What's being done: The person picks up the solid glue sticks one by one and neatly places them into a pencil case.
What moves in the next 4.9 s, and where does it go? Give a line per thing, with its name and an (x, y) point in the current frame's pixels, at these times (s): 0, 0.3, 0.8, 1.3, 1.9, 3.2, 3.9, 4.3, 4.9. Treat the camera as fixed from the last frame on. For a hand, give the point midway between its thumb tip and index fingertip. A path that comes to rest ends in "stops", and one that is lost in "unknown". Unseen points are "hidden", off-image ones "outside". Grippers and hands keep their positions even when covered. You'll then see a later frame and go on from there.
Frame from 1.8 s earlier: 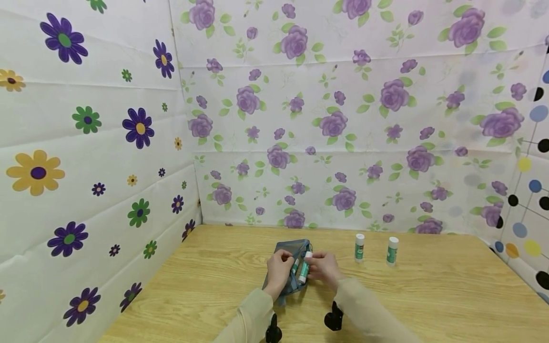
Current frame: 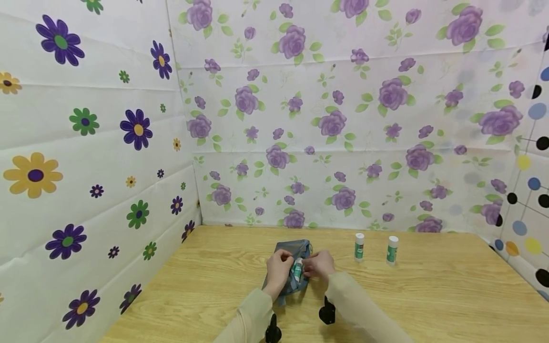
right hand: (300, 258) (302, 255) (304, 253) (307, 250) (320, 247) (344, 242) (353, 241) (362, 239) (367, 237)

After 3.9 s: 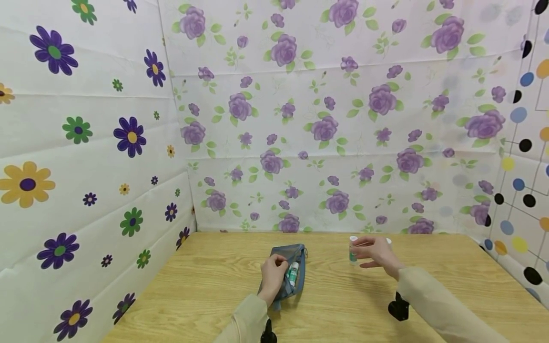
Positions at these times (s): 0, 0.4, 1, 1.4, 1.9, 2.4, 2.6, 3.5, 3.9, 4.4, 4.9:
right hand: (347, 243) (355, 241) (360, 239) (366, 237) (374, 235) (382, 235) (384, 235) (386, 237) (386, 237) (383, 239) (382, 240)

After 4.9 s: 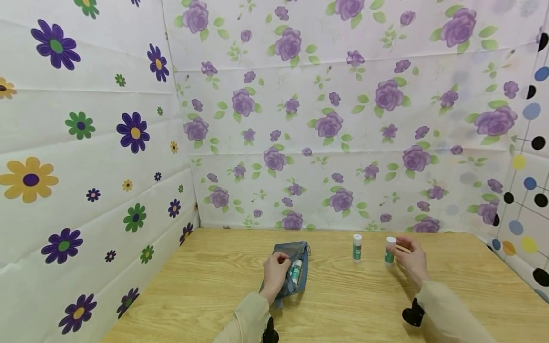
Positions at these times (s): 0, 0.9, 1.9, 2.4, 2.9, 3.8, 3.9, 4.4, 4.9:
green and white glue stick: (389, 251) (389, 250) (390, 249) (388, 247) (385, 246) (379, 245) (379, 243) (371, 239) (363, 239)
right hand: (386, 239) (385, 241) (385, 238) (383, 237) (381, 236) (376, 233) (375, 232) (369, 228) (362, 228)

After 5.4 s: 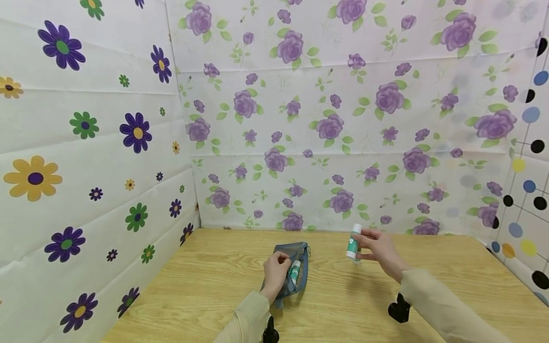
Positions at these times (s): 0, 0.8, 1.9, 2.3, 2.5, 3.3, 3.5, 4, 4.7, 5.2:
green and white glue stick: (353, 242) (339, 246) (329, 255) (323, 257) (320, 259) (313, 263) (312, 263) (310, 265) (305, 269) (303, 272)
right hand: (351, 231) (334, 235) (324, 244) (318, 247) (317, 249) (310, 252) (309, 252) (307, 254) (302, 258) (301, 260)

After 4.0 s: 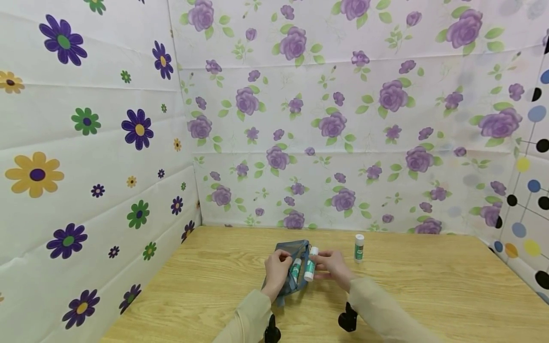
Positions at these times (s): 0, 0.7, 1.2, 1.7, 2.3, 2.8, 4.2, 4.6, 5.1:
green and white glue stick: (311, 264) (307, 268) (305, 270) (304, 270) (301, 271) stops
right hand: (308, 252) (303, 256) (303, 259) (301, 260) (299, 262) (298, 265) (319, 252) (326, 251) (337, 250)

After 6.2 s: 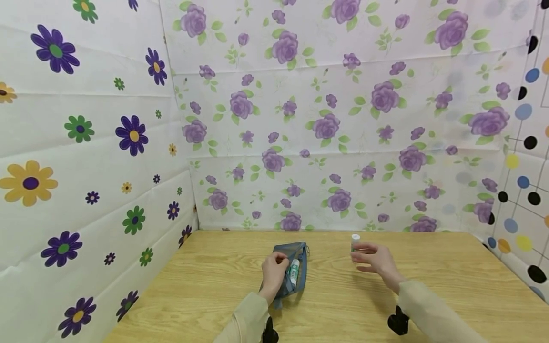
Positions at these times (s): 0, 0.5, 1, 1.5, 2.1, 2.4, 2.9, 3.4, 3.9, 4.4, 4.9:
right hand: (349, 247) (354, 245) (355, 243) (357, 239) (354, 237) (355, 237) (351, 236) stops

